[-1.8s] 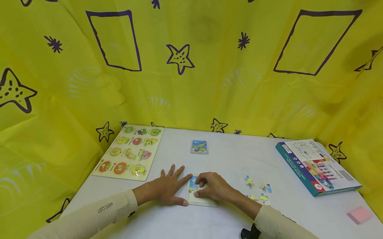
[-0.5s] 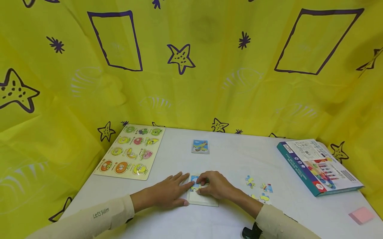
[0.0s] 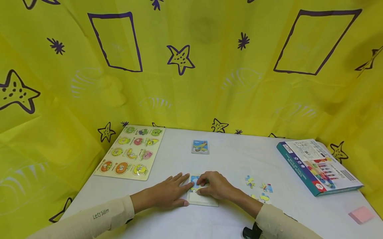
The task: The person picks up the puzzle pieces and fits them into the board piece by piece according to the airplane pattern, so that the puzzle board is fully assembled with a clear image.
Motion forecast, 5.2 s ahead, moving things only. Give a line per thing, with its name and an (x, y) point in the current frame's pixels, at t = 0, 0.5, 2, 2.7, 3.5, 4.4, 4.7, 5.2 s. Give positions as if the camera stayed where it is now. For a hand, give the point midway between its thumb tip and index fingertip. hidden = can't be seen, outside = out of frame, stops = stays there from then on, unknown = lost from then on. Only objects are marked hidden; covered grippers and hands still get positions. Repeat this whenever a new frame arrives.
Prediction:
right hand: (200, 190) (200, 190) (244, 177) (252, 183) (252, 183) (253, 181) (251, 180) (248, 180)

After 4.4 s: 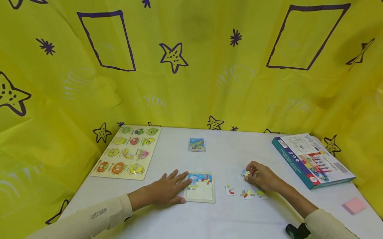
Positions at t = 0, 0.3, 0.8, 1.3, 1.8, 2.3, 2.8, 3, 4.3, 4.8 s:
jigsaw piece with yellow airplane body: (245, 175) (244, 175) (239, 176) (230, 178) (222, 182) (213, 184) (207, 186) (205, 186) (199, 186) (197, 185)
right hand: (249, 177) (247, 176) (243, 176) (233, 177) (224, 180) (217, 183) (212, 185) (210, 187) (204, 186) (200, 185)

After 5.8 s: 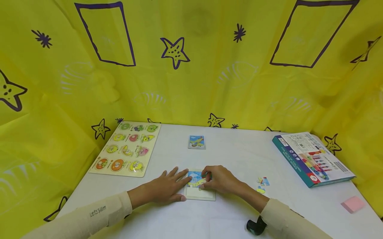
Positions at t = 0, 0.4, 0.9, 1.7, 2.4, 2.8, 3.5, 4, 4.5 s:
right hand: (204, 183) (205, 185) (205, 185) (205, 185) (206, 184) (220, 178) (260, 174) (270, 180) (270, 183)

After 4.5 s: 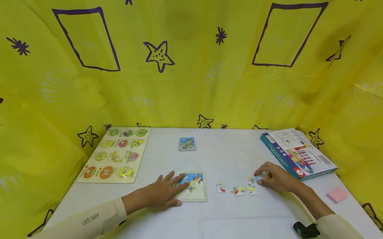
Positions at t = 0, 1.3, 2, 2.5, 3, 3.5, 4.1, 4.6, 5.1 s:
blue jigsaw piece with red and yellow marks: (254, 180) (254, 179) (250, 175) (245, 176) (241, 175) (235, 178) (224, 180) (213, 182) (202, 183)
right hand: (259, 180) (259, 180) (255, 174) (250, 173) (245, 176) (240, 179) (228, 181) (217, 184) (206, 186)

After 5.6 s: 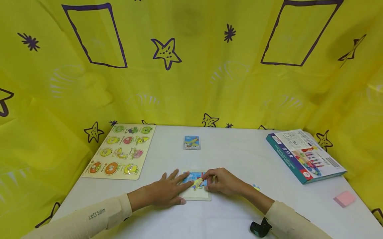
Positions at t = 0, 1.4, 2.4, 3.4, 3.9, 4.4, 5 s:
right hand: (206, 186) (208, 186) (226, 182) (226, 188) (224, 189) stops

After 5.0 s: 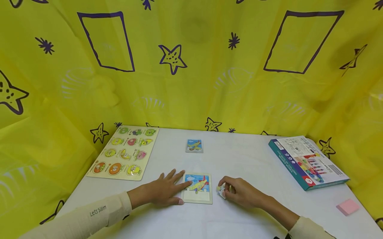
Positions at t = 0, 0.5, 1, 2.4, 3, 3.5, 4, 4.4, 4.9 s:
white jigsaw piece with red airplane nose: (221, 192) (220, 191) (216, 193) (204, 194) (202, 194) (196, 197) (194, 196) (192, 196) (189, 195)
right hand: (223, 192) (221, 191) (218, 192) (208, 196) (205, 197) (200, 198) (197, 198) (195, 199) (193, 199)

